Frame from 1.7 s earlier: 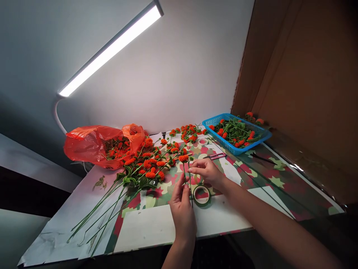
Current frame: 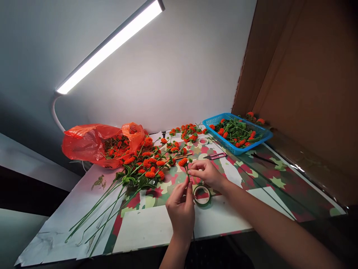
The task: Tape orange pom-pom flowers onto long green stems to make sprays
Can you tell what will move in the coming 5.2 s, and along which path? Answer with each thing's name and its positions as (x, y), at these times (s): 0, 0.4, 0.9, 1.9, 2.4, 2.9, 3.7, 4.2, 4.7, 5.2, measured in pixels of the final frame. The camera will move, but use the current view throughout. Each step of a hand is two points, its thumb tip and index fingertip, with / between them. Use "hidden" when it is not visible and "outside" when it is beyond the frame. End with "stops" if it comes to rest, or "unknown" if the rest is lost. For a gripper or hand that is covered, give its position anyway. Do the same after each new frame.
long green stem with bud: (191, 199) (190, 200) (189, 200) (189, 190) (192, 198) stops
left hand: (193, 185)/(190, 178) (188, 184)/(183, 177) (173, 143)/(172, 140) (179, 126)/(177, 126) (187, 183)/(185, 178) (187, 182)/(184, 177) (186, 181)/(184, 176) (188, 181)/(182, 173) (188, 182)/(183, 174) (190, 184)/(188, 176)

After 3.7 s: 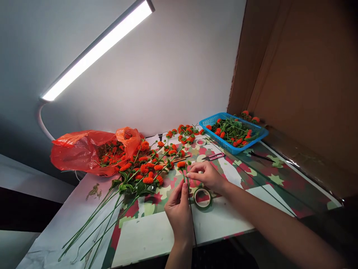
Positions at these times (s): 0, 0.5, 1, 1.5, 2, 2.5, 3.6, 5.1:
long green stem with bud: (191, 205) (191, 204) (191, 204) (191, 203) (191, 203) (189, 203) (190, 207) (187, 212)
left hand: (186, 184)/(183, 179) (188, 185)/(181, 177) (188, 185)/(183, 177) (190, 187)/(188, 180) (190, 187)/(186, 178) (190, 189)/(187, 181) (188, 188)/(189, 191) (186, 190)/(186, 193)
right hand: (186, 175)/(191, 181) (186, 174)/(192, 181) (187, 175)/(191, 181) (187, 175)/(189, 181) (187, 175)/(189, 181) (185, 177)/(189, 183) (187, 182)/(186, 187) (187, 187)/(187, 190)

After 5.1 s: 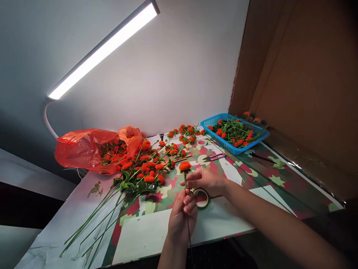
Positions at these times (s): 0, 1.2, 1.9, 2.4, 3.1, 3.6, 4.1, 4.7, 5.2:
roll of green floral tape: (200, 198) (203, 202) (201, 205) stops
orange pom-pom flower: (185, 167) (183, 166) (186, 165) (179, 167) (181, 165) (177, 172) (178, 171) hidden hidden
left hand: (186, 189)/(187, 192) (189, 189)/(192, 194) (187, 193)/(188, 193) (189, 192)/(191, 197) (182, 174)/(183, 162) (178, 178)/(181, 173) (177, 174)/(186, 177) (178, 176)/(186, 178) (178, 175)/(183, 170)

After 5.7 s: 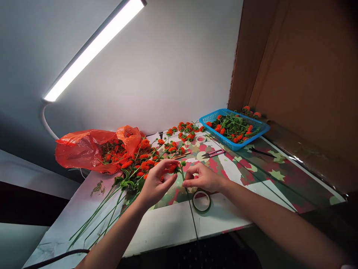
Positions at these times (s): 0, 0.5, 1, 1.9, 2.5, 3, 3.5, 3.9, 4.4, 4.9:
orange pom-pom flower: (172, 168) (174, 166) (177, 165) (183, 166) (183, 167) (184, 166) (185, 166) (187, 168) (185, 166) (174, 170)
left hand: (177, 174)/(179, 163) (192, 197)/(190, 195) (183, 191)/(185, 196) (184, 195)/(186, 198) (180, 173)/(183, 161) (181, 175)/(182, 160) (180, 175)/(180, 173) (181, 176)/(183, 173) (180, 180)/(180, 176) (180, 179)/(185, 177)
right hand: (182, 185)/(187, 186) (182, 185)/(186, 186) (183, 188)/(183, 191) stops

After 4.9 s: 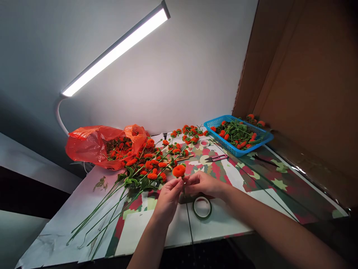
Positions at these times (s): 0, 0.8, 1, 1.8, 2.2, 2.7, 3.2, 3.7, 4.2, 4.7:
long green stem with bud: (187, 209) (188, 206) (188, 207) (190, 200) (190, 203) (191, 212) (191, 210) (190, 210) stops
orange pom-pom flower: (179, 171) (174, 169) (175, 169) (176, 168) (177, 165) (175, 179) (179, 174) stops
orange pom-pom flower: hidden hidden hidden hidden (155, 168) (173, 182) (178, 177) (177, 176) (175, 176) (186, 167)
left hand: (184, 180)/(189, 178) (181, 179)/(183, 174) (173, 164)/(176, 161) (180, 129)/(180, 132) (165, 180)/(165, 179) (185, 193)/(185, 191) (186, 191)/(185, 187) (190, 195)/(187, 188) (188, 196)/(186, 189) (186, 197)/(173, 204)

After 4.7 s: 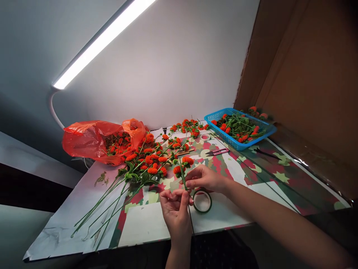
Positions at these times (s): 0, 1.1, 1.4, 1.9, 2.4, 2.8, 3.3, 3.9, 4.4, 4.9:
orange pom-pom flower: (177, 170) (188, 167) (184, 170) (178, 169) hidden hidden hidden hidden hidden hidden
orange pom-pom flower: (187, 161) (177, 164) (183, 171) (176, 172) (184, 176) (179, 175) (177, 175) (175, 176) (176, 182) (173, 177)
left hand: (187, 191)/(174, 198) (189, 190)/(189, 189) (189, 190)/(190, 194) (183, 185)/(174, 174) (182, 184)/(188, 180) (179, 185)/(164, 171) (181, 179)/(175, 170) (180, 184)/(168, 175) (182, 183)/(179, 179) (189, 190)/(188, 189)

